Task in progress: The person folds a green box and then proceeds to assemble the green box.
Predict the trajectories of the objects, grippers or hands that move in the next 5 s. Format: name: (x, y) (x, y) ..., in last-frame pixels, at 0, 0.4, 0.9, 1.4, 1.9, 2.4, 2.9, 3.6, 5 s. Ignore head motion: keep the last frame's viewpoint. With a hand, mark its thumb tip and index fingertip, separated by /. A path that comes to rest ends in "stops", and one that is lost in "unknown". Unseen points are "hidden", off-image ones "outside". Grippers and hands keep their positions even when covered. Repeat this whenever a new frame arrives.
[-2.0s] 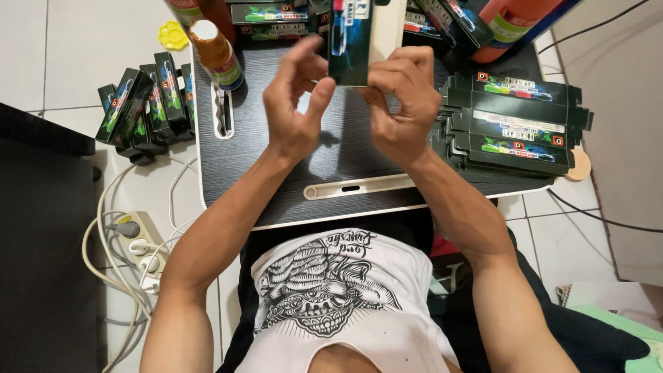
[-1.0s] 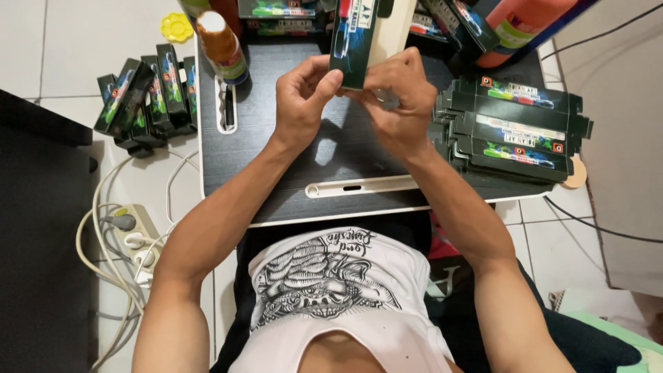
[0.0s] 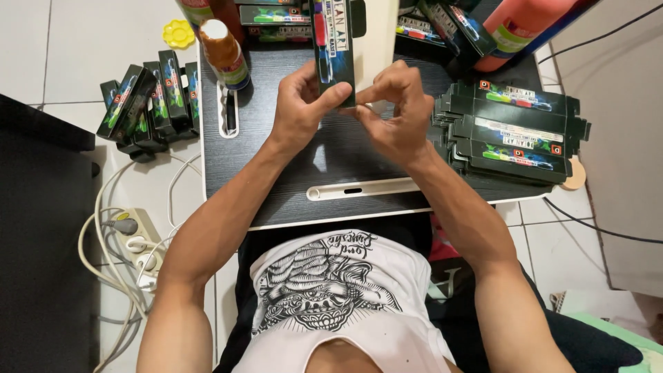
green printed cardboard box: (350, 50) (341, 59) (317, 54) (351, 87) (368, 107) (380, 120) (372, 141) (368, 140) (354, 142)
left hand: (347, 88)/(348, 71) (337, 76)/(340, 60) (346, 82)/(327, 73) (382, 146)/(348, 77) (365, 123)/(368, 132) (351, 125)/(356, 91) (365, 137)/(351, 129) (359, 125)/(353, 122) (361, 132)/(349, 133)
right hand: (343, 103)/(374, 91) (342, 111)/(363, 114) (396, 79)/(373, 65) (379, 89)/(370, 85) (389, 78)/(390, 90) (392, 104)/(382, 106) (380, 138)/(374, 130) (394, 135)/(388, 143) (359, 143)/(363, 156)

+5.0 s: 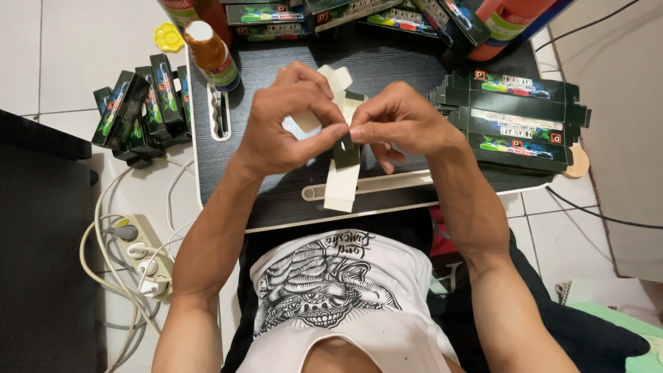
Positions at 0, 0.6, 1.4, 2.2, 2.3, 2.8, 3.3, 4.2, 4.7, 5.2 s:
green printed cardboard box: (345, 137) (342, 131) (351, 91) (349, 91) (350, 100) (348, 90) (353, 80) (346, 44) stops
left hand: (350, 126)/(338, 128) (349, 117)/(338, 120) (289, 79)/(287, 93) (354, 114)/(338, 98) (354, 122)/(338, 110) (302, 94)/(291, 83) (317, 95)/(299, 85) (334, 97)/(305, 80) (341, 97)/(312, 84) (336, 94)/(312, 84)
right hand: (350, 137)/(355, 151) (349, 121)/(346, 134) (371, 78)/(364, 99) (352, 98)/(363, 129) (359, 110)/(366, 137) (372, 116)/(369, 36) (352, 116)/(369, 46) (392, 50)/(470, 28) (343, 93)/(357, 83) (333, 92)/(336, 85)

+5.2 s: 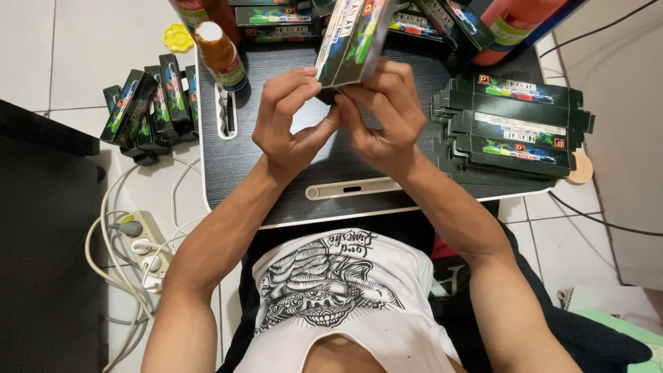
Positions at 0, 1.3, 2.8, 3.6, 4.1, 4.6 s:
green printed cardboard box: (352, 46) (346, 45) (352, 64) (348, 87) stops
left hand: (341, 97)/(318, 87) (339, 109)/(314, 107) (304, 90)/(294, 66) (296, 97)/(283, 73) (288, 83)/(285, 80) (292, 79)/(283, 90)
right hand: (339, 95)/(342, 88) (325, 104)/(333, 106) (401, 59)/(415, 47) (399, 82)/(400, 58) (390, 75)/(406, 70) (384, 73)/(402, 83)

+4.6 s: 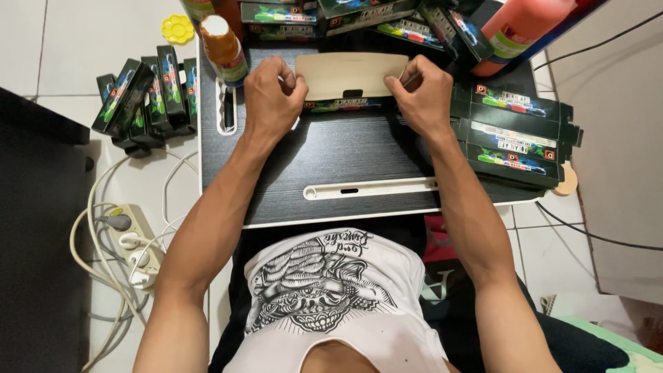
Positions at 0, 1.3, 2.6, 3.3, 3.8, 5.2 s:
left hand: (296, 76)/(288, 86) (309, 64)/(299, 74) (325, 83)/(314, 69) (313, 75)/(314, 60) (323, 86)/(315, 75) (325, 94)/(314, 78)
right hand: (388, 76)/(405, 86) (396, 59)/(399, 74) (363, 89)/(397, 66) (399, 71)/(393, 60) (368, 80)/(396, 59) (415, 67)/(414, 41)

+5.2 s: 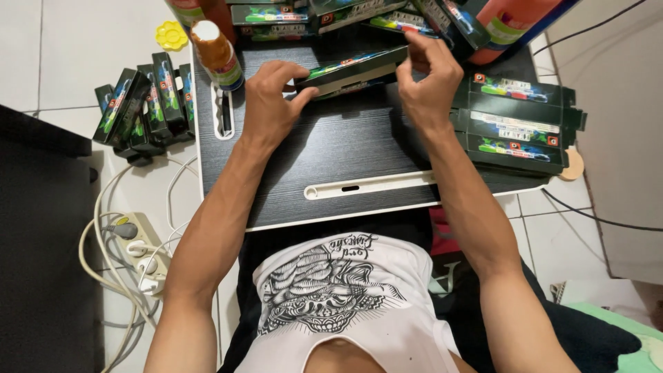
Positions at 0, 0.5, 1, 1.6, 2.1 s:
right hand: (408, 59)/(405, 32) (408, 52)/(407, 34) (388, 67)/(394, 46) (380, 79)/(383, 62) (383, 79)/(385, 62)

